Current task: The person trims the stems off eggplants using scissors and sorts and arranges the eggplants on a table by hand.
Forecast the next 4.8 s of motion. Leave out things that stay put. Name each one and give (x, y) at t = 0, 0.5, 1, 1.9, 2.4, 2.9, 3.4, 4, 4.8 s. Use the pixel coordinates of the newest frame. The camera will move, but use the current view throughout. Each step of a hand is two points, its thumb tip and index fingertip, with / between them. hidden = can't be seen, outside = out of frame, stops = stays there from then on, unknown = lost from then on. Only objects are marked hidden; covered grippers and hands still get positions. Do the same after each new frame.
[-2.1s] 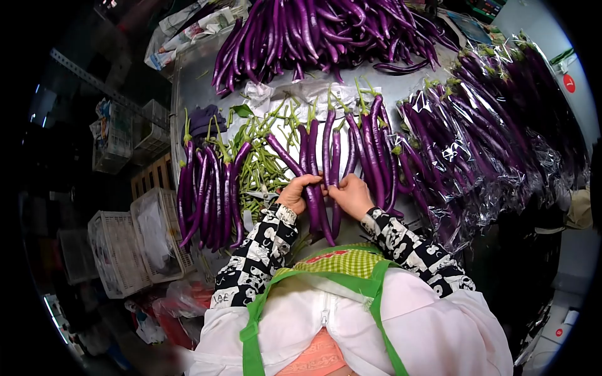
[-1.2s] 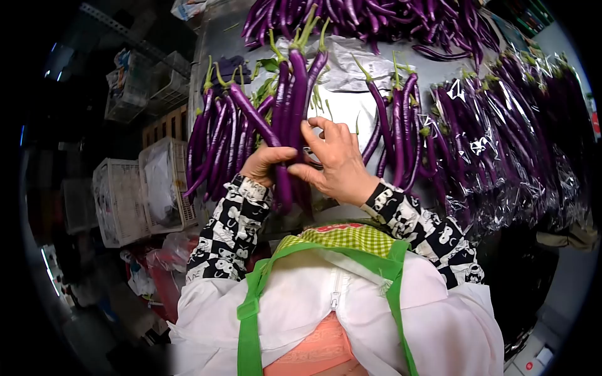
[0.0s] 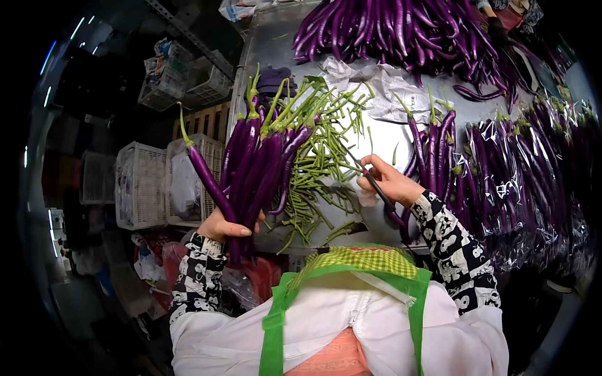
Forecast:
bunch of long purple eggplants: (246, 188) (256, 200) (257, 197) (277, 207) (280, 210) (287, 214) (290, 217) (294, 220) (294, 137)
red-handled scissors: (369, 177) (362, 173) (364, 197) (353, 194) (357, 197) (353, 180) (335, 195) (343, 183) hidden
left hand: (246, 234)/(259, 205) (249, 251)/(258, 203) (257, 240)/(257, 190) (264, 245)/(271, 207) (267, 251)/(277, 214) (270, 253)/(282, 221) (270, 254)/(285, 222) (268, 254)/(283, 224) (290, 146)/(313, 132)
right hand: (355, 184)/(360, 170) (349, 175)/(347, 164) (348, 201)/(352, 186) (343, 206)/(349, 192) (345, 208)/(347, 197) (345, 198)/(353, 175) (327, 216)/(325, 179) (331, 198)/(330, 176) (331, 149)/(325, 148)

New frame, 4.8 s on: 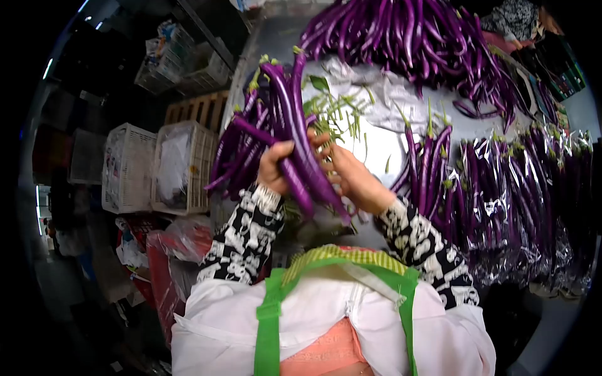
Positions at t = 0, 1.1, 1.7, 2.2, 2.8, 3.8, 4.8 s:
bunch of long purple eggplants: (293, 136) (355, 127) outside hidden hidden hidden hidden
bunch of curved purple eggplants: (425, 174) (425, 174) (425, 174) (425, 174) (421, 187) (376, 188) (326, 176)
crumpled newspaper sheet: (376, 96) (376, 96) (376, 96) (376, 96) (376, 96) (371, 91) (364, 99)
left hand: (289, 145)/(313, 133) (358, 141)/(362, 138) (382, 111)/(377, 102) (395, 187)/(391, 180) (401, 204)/(392, 190) (341, 170)/(358, 175) (294, 157)/(314, 155)
right hand: (330, 153)/(323, 151) (340, 183)/(357, 152) (471, 11)/(480, 6) (475, 41)/(486, 34) (422, 218)/(442, 212) (395, 190)/(399, 189) (352, 185)/(340, 188)

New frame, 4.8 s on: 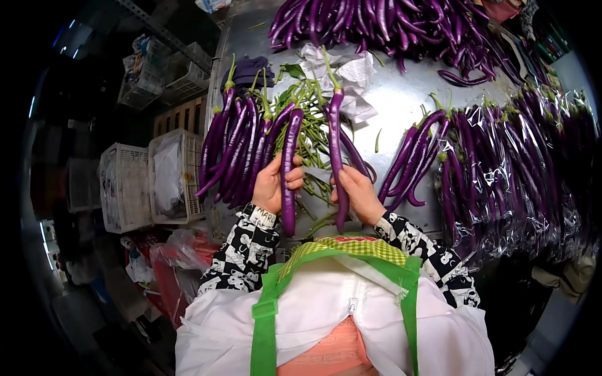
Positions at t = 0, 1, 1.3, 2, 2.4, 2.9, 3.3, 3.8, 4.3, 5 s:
bunch of curved purple eggplants: (312, 164) (321, 154) (304, 151) (346, 159) (332, 149) (336, 156) (331, 158) (326, 155) (287, 152) (292, 159)
single slender purple eggplant: hidden hidden hidden hidden hidden hidden (401, 174) (401, 174) (396, 163) (311, 145)
crumpled newspaper sheet: (340, 80) (355, 92) stops
left hand: (276, 150)/(296, 145) (332, 150)/(333, 152) (301, 135)/(312, 130) (340, 135)/(349, 131) (338, 156)/(345, 128) (341, 145)/(346, 140) (339, 152)/(343, 142) (320, 161)/(342, 140) (270, 154)/(297, 125) (279, 178)/(306, 139)
right hand: (339, 171)/(329, 175) (338, 183)/(347, 167) (377, 177)/(389, 160) (361, 203)/(371, 180) (398, 161)/(415, 161) (384, 171)/(396, 165) (366, 174)/(376, 170) (344, 171)/(351, 153) (396, 171)/(396, 165) (315, 165)/(315, 146)

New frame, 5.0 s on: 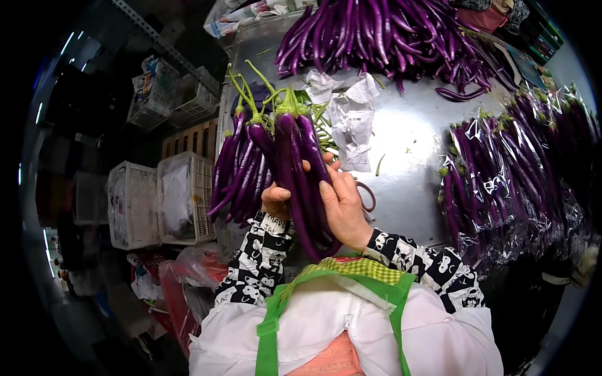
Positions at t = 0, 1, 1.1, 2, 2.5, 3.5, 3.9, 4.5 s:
red-handled scissors: (362, 193) (349, 182) (354, 183) (383, 193) (376, 203) (368, 203) (368, 204) (361, 202)
bunch of curved purple eggplants: (299, 179) (261, 185) (261, 189) (283, 177) (292, 194) (293, 202) (291, 204) (293, 197)
single slender purple eggplant: (318, 164) (327, 208) stops
left hand: (288, 197)/(313, 159) (234, 193)/(254, 161) (230, 198)/(257, 168) (287, 201)/(286, 174) (285, 225)/(296, 192) (292, 227)/(297, 204) (292, 228)/(294, 199) (288, 214)/(284, 190)
right hand: (321, 184)/(321, 167) (349, 198)/(356, 175) (357, 195)/(364, 173) (378, 209)/(375, 189) (373, 220)/(363, 203) (360, 216)/(366, 202) (360, 215)/(368, 207) (352, 212)/(358, 205)

